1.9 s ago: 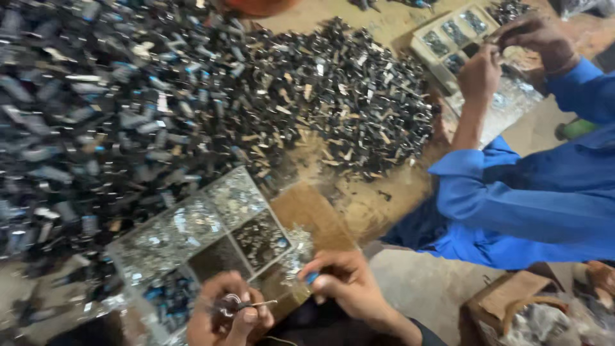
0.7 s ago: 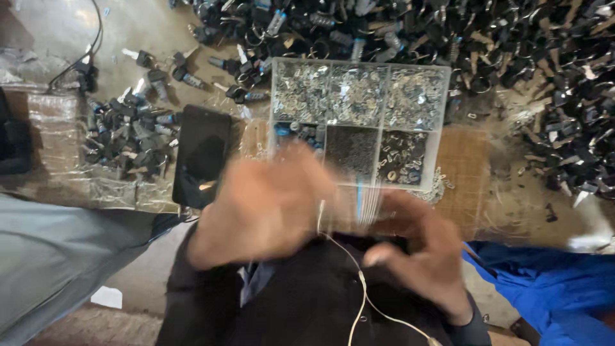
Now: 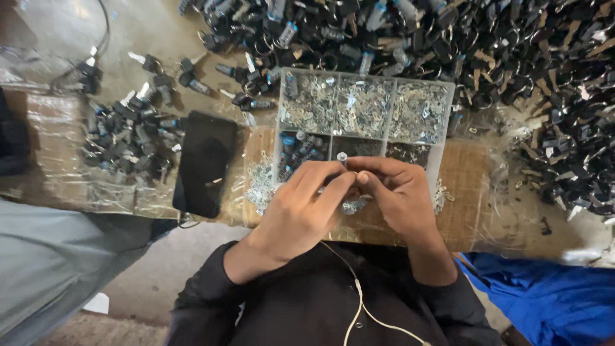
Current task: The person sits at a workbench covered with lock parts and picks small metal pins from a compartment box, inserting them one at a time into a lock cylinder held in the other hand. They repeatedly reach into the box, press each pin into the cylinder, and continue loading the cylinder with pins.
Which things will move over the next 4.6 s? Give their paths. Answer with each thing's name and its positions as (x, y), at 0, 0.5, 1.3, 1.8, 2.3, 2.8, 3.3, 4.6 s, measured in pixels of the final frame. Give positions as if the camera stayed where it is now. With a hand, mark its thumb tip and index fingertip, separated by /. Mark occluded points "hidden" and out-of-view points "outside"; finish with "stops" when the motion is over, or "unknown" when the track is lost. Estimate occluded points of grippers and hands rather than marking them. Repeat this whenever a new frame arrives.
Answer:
grey lock cylinder with blue cap: (343, 161) (316, 187) (429, 184) (386, 146) (354, 138) (354, 135) (365, 138) (378, 154)
left hand: (339, 199)/(350, 179) (319, 198)/(316, 178) (308, 93)/(299, 89) (310, 84)/(298, 84) (292, 83)/(284, 70) (283, 91)/(279, 78) (302, 96)/(299, 81) (336, 178)/(356, 157)
right hand: (362, 176)/(353, 163) (327, 187)/(318, 162) (419, 202)/(441, 178) (379, 164)/(389, 129) (349, 155)/(348, 125) (350, 155)/(349, 124) (359, 156)/(359, 126) (379, 167)/(381, 143)

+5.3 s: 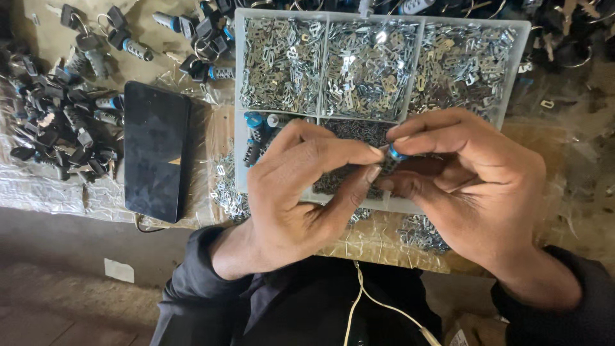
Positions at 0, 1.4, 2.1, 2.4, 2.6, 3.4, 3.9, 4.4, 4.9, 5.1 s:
grey lock cylinder with blue cap: (391, 159) (392, 158) (401, 145) (399, 149) (402, 145) (383, 167) (395, 149) (392, 167) (380, 172) (383, 168)
left hand: (365, 170)/(368, 155) (373, 165)/(375, 149) (364, 161)/(360, 148) (373, 152)/(369, 137) (371, 164)/(365, 149) (378, 176)/(370, 161) (367, 160)/(369, 144) (378, 175)/(371, 161) (377, 184)/(358, 166) (381, 169)/(363, 156)
right hand: (394, 168)/(400, 143) (397, 164)/(404, 137) (396, 162)/(411, 130) (397, 160)/(409, 130) (399, 158)/(411, 124) (394, 163)/(394, 155) (393, 160)/(406, 131) (390, 171)/(401, 150) (380, 177)/(385, 160) (383, 162)/(389, 146)

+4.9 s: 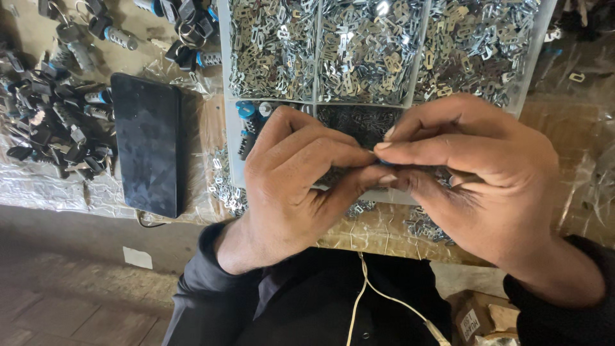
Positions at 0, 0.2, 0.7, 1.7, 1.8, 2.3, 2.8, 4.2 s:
grey lock cylinder with blue cap: (385, 162) (389, 159) (400, 145) (393, 158) (411, 134) (409, 128) (410, 129) (405, 136)
left hand: (382, 176)/(361, 157) (386, 160)/(366, 147) (372, 157)/(370, 142) (384, 180)/(365, 157) (372, 143)/(370, 128) (373, 181)/(344, 169) (359, 160)/(347, 160) (341, 158)/(331, 175)
right hand: (385, 168)/(391, 150) (389, 152)/(395, 134) (402, 153)/(413, 123) (399, 154)/(406, 137) (408, 144)/(423, 110) (409, 147)/(423, 108) (410, 148)/(421, 113) (407, 152)/(419, 122)

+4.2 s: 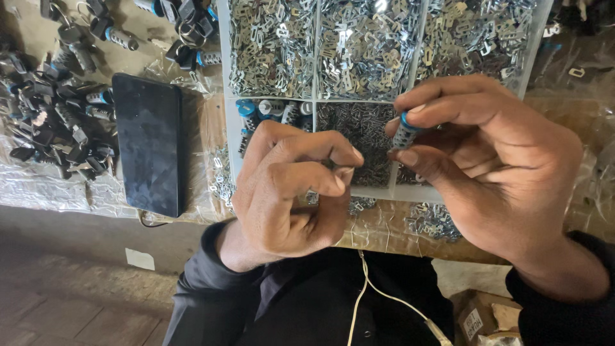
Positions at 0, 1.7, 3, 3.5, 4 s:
grey lock cylinder with blue cap: (405, 133) (467, 295) (462, 318) (390, 289) (364, 318)
right hand: (407, 149)/(419, 119) (454, 306)/(484, 297) (451, 329)/(484, 311) (385, 308)/(402, 278) (366, 325)/(371, 304)

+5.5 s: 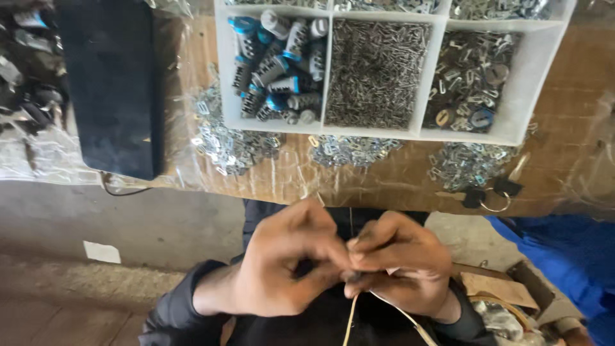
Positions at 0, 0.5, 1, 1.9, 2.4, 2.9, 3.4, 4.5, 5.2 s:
grey lock cylinder with blue cap: (354, 274) (404, 250) (387, 241) (389, 233) (379, 241) (376, 236) (348, 235) (373, 242) (346, 246)
left hand: (344, 274)/(354, 248) (344, 209)/(350, 184) (304, 215)/(314, 203) (379, 242)/(382, 236) (338, 234)/(341, 205) (330, 237)/(332, 227) (339, 258)/(341, 240) (307, 217)/(315, 214) (313, 237)/(305, 222)
right hand: (352, 282)/(363, 255) (397, 271)/(412, 237) (380, 261)/(395, 224) (381, 256)/(393, 223) (375, 262)/(382, 224) (368, 258)/(383, 219) (345, 258)/(352, 224) (369, 265)/(381, 224) (344, 267)/(346, 231)

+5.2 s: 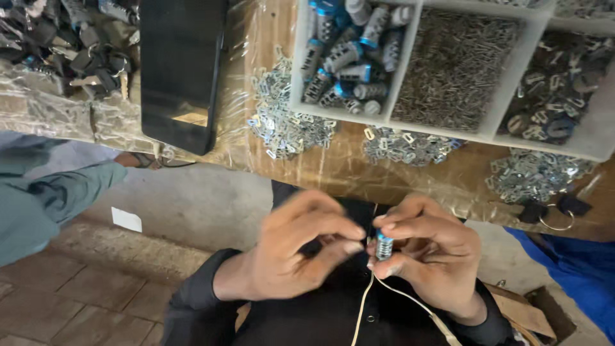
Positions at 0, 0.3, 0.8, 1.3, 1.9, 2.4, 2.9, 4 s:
grey lock cylinder with blue cap: (383, 245) (396, 249) (416, 239) (399, 239) (423, 292) (504, 247) (373, 229) hidden
black-headed keys on a ring: (555, 210) (555, 210) (555, 210) (555, 210) (555, 210) (383, 272) (349, 225) hidden
left hand: (352, 232)/(349, 216) (332, 203)/(336, 178) (409, 252)/(415, 245) (387, 261)/(404, 249) (441, 282)/(475, 279) (441, 270)/(450, 246) (344, 246)/(324, 238) (446, 110)/(444, 72)
right hand: (379, 266)/(386, 231) (389, 264)/(400, 231) (404, 267)/(424, 230) (391, 262)/(409, 225) (430, 316)/(438, 276) (501, 257)/(506, 243) (385, 234)/(399, 224) (462, 104)/(462, 52)

